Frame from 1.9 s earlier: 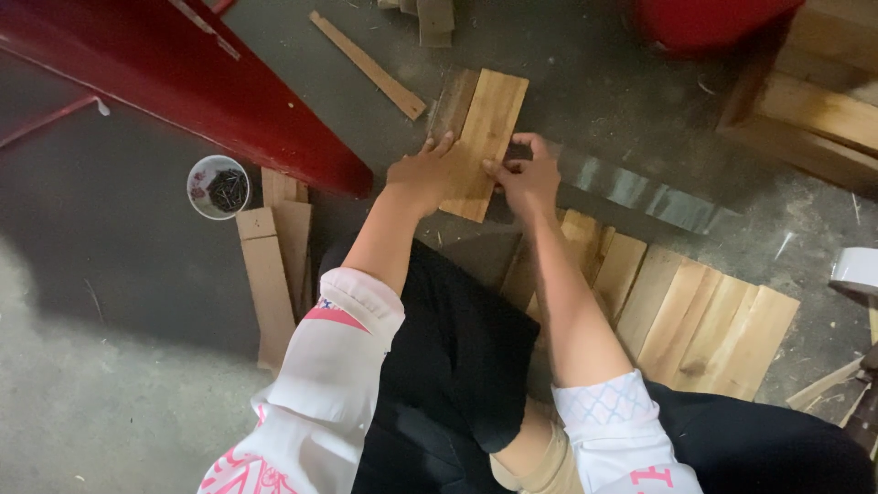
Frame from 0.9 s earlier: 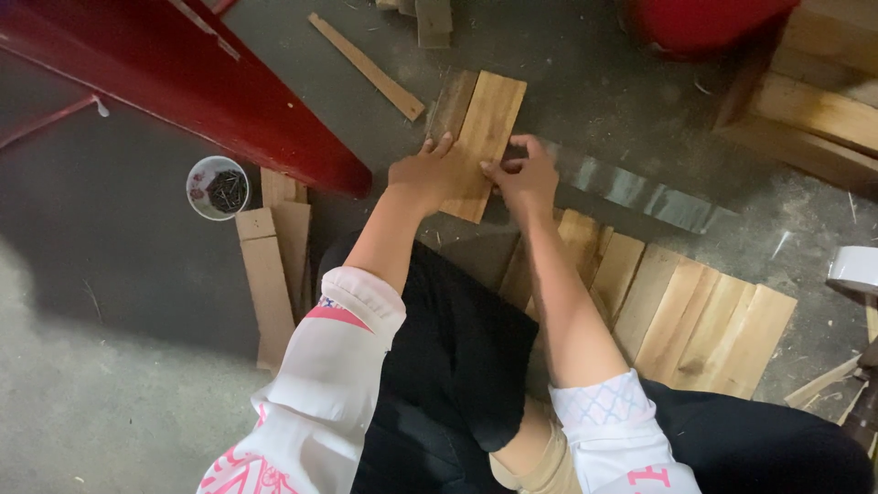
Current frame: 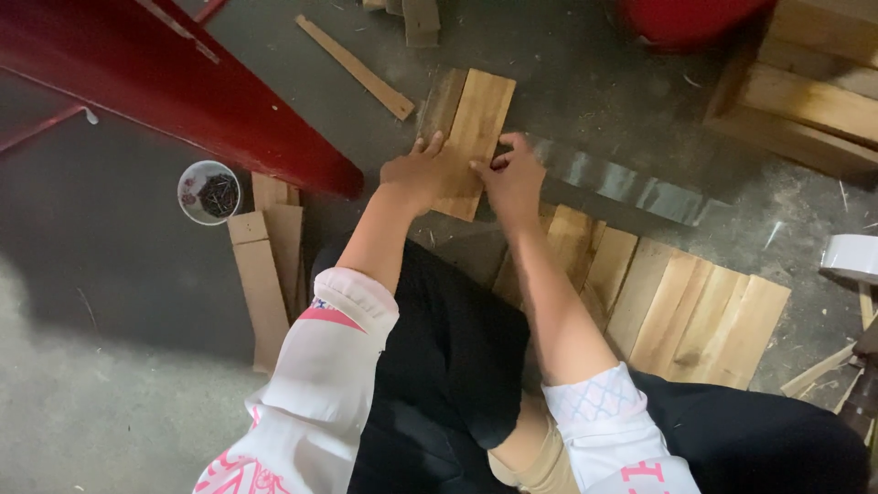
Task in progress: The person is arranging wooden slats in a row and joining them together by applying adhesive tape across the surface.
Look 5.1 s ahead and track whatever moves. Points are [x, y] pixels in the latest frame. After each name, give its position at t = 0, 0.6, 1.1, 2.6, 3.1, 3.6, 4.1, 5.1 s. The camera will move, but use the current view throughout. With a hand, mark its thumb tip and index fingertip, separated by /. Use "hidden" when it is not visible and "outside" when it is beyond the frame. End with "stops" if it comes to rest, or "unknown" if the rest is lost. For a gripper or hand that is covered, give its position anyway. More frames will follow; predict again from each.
dark brown wooden slat: [506, 274] [506, 274] [506, 274] [506, 274] [519, 276] [537, 271] [517, 151] [507, 146]
left hand: [429, 192]/[443, 144] [433, 194]/[444, 147] [436, 190]/[443, 148] [426, 164]/[441, 141] [509, 239]/[510, 215] [478, 178]/[476, 147] [459, 180]/[477, 155] [463, 188]/[487, 158]
right hand: [476, 164]/[504, 144] [476, 164]/[501, 144] [473, 166]/[497, 144] [538, 194]/[549, 174] [535, 243]/[543, 218] [553, 232]/[564, 211] [539, 95]/[539, 82] [536, 92]/[537, 86]

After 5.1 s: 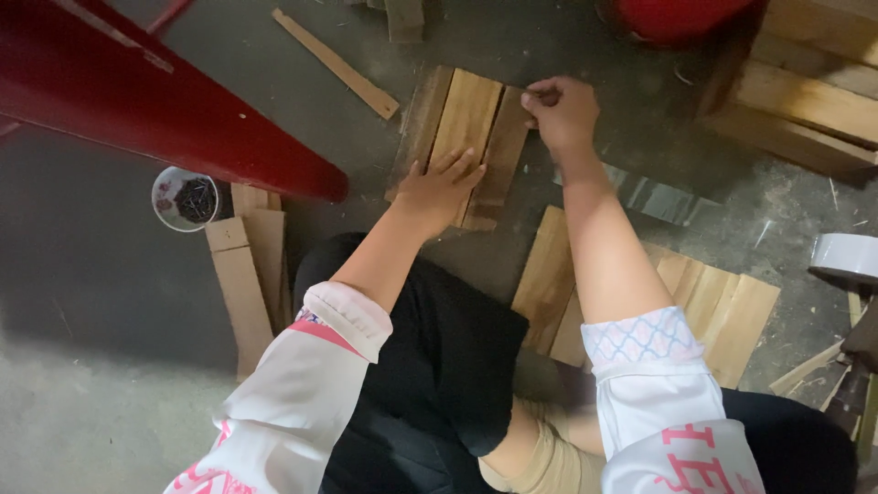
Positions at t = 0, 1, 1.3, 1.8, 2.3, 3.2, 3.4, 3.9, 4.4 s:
wide tan wooden slat: [543, 279] [543, 279] [543, 279] [543, 279] [543, 279] [571, 292] [573, 261] [555, 170] [545, 167]
left hand: [455, 199]/[480, 167] [458, 203]/[478, 167] [460, 203]/[478, 166] [459, 203]/[477, 166] [453, 208]/[479, 165] [480, 198]/[492, 169] [484, 209]/[498, 179] [478, 227]/[500, 181] [473, 230]/[504, 193]
right hand: [529, 99]/[530, 93] [526, 99]/[528, 92] [524, 100]/[528, 92] [522, 102]/[529, 93] [552, 101]/[575, 88] [608, 276]/[622, 257] [619, 240]/[631, 219] [592, 120]/[602, 101] [576, 116]/[584, 100]

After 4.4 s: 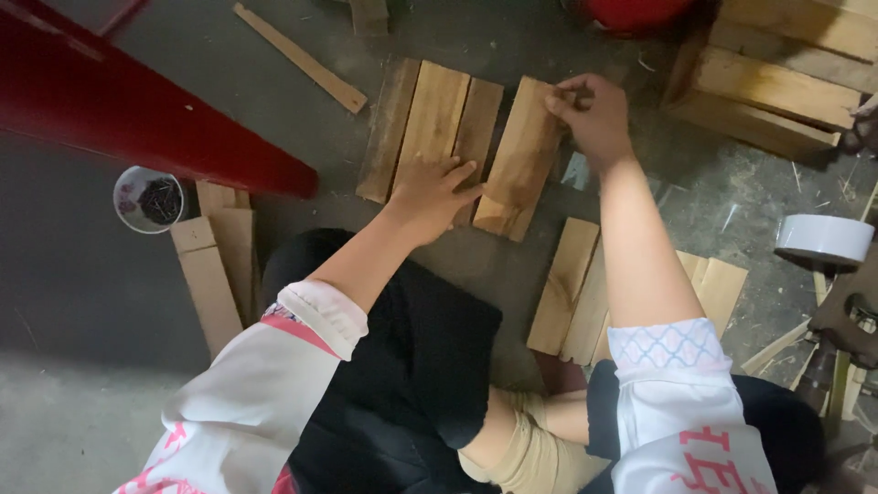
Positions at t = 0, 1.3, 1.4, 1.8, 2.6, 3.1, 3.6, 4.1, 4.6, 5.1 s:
wide tan wooden slat: [521, 158] [510, 167] [511, 166] [510, 167] [511, 168] [509, 167] stops
light wooden slat with a knot: [562, 285] [562, 285] [562, 285] [562, 285] [562, 285] [562, 285] [562, 285] [558, 296] [576, 312] [585, 279]
left hand: [452, 222]/[482, 184] [467, 208]/[491, 194] [464, 207]/[486, 195] [461, 211]/[483, 189] [467, 212]/[494, 195] [456, 213]/[480, 188] [449, 207]/[479, 185] [444, 200]/[487, 195] [439, 200]/[478, 188] [455, 196]/[474, 155]
right hand: [550, 106]/[558, 90] [532, 111]/[546, 99] [532, 110]/[548, 99] [531, 111]/[547, 100] [534, 112]/[547, 100] [535, 118]/[558, 95] [596, 201]/[622, 192] [578, 275]/[600, 235] [607, 280]/[622, 252] [623, 252]/[636, 229]

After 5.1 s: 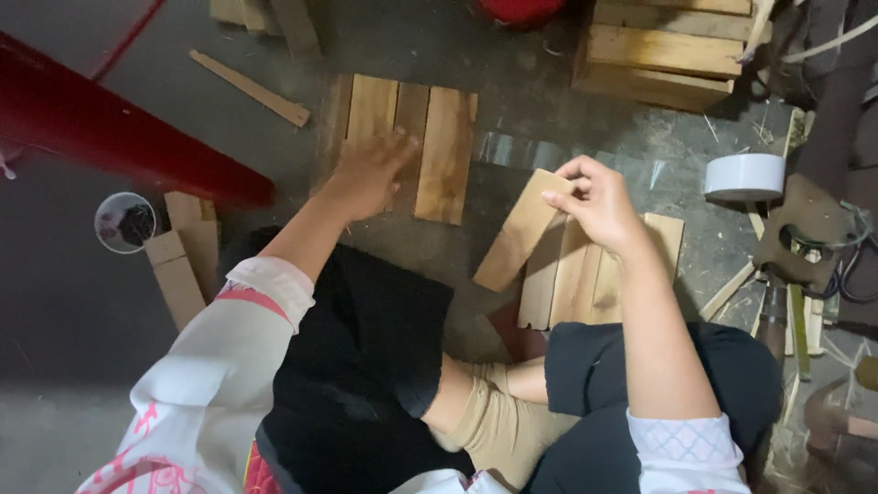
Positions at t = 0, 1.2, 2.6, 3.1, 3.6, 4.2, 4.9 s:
light wooden slat with a knot: [521, 231] [529, 233] [493, 157] stops
left hand: [398, 179]/[409, 141] [303, 147]/[300, 108] [454, 221]/[459, 156] [453, 221]/[460, 156] [451, 221]/[464, 159] [450, 222]/[473, 164] [450, 222]/[473, 166]
right hand: [546, 199]/[555, 178] [558, 199]/[565, 188] [505, 98]/[509, 98] [504, 101]/[508, 98] stops

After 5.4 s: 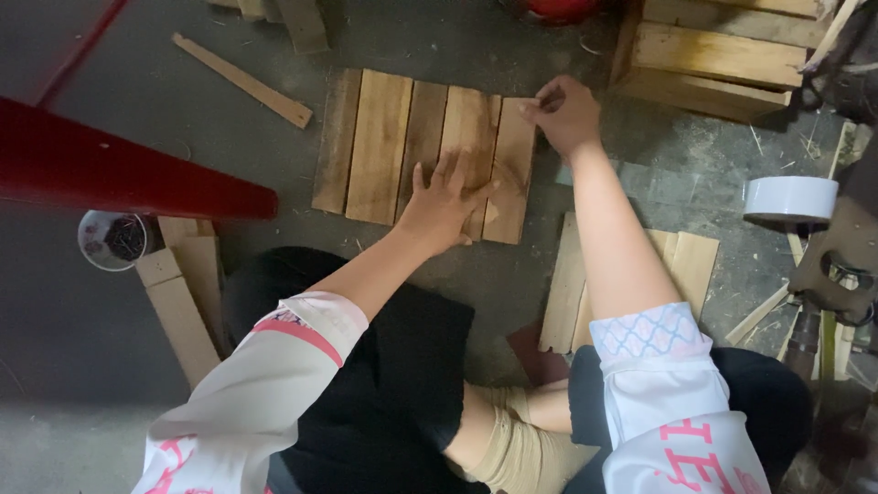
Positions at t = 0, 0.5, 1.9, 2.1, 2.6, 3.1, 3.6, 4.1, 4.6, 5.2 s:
grayish wooden slat: [562, 283] [562, 283] [562, 283] [577, 274] [573, 283] [576, 281] [554, 281] [552, 277] [555, 165] [551, 164]
left hand: [468, 239]/[496, 179] [468, 239]/[495, 180] [469, 235]/[491, 178] [488, 229]/[488, 174] [512, 208]/[513, 162] [514, 185]/[516, 144] [511, 188]/[518, 138] [514, 186]/[517, 140] [517, 187]/[531, 144] [518, 186]/[535, 149]
right hand: [527, 112]/[539, 104] [529, 114]/[540, 106] [548, 287]/[585, 288] [540, 301]/[581, 284] [547, 311]/[586, 297] [540, 325]/[588, 296] [520, 338]/[561, 313] [531, 340]/[574, 293] [528, 225]/[560, 187] [521, 222]/[556, 188]

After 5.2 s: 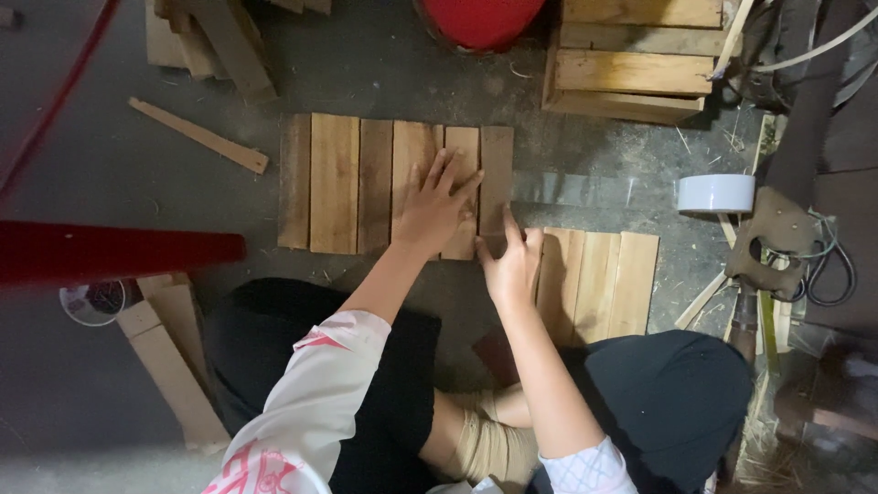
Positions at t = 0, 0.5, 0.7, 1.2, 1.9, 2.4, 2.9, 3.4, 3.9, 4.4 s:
pale orange-streaked wooden slat: [560, 284] [560, 284] [560, 284] [560, 284] [560, 284] [547, 283] [557, 276] [543, 200] [528, 199] [526, 197]
left hand: [469, 211]/[482, 174] [467, 210]/[482, 175] [468, 211]/[483, 175] [467, 211]/[482, 176] [470, 211]/[481, 172] [471, 211]/[482, 176] [478, 214]/[484, 173] [488, 233]/[494, 185] [484, 235]/[501, 189] [486, 229]/[504, 196]
right hand: [478, 241]/[506, 208] [477, 243]/[504, 214] [478, 244]/[503, 213] [488, 256]/[502, 222] [502, 254]/[516, 224] [514, 325]/[551, 301] [532, 311]/[574, 297] [519, 235]/[556, 225] [509, 234]/[548, 222] [507, 235]/[544, 221]

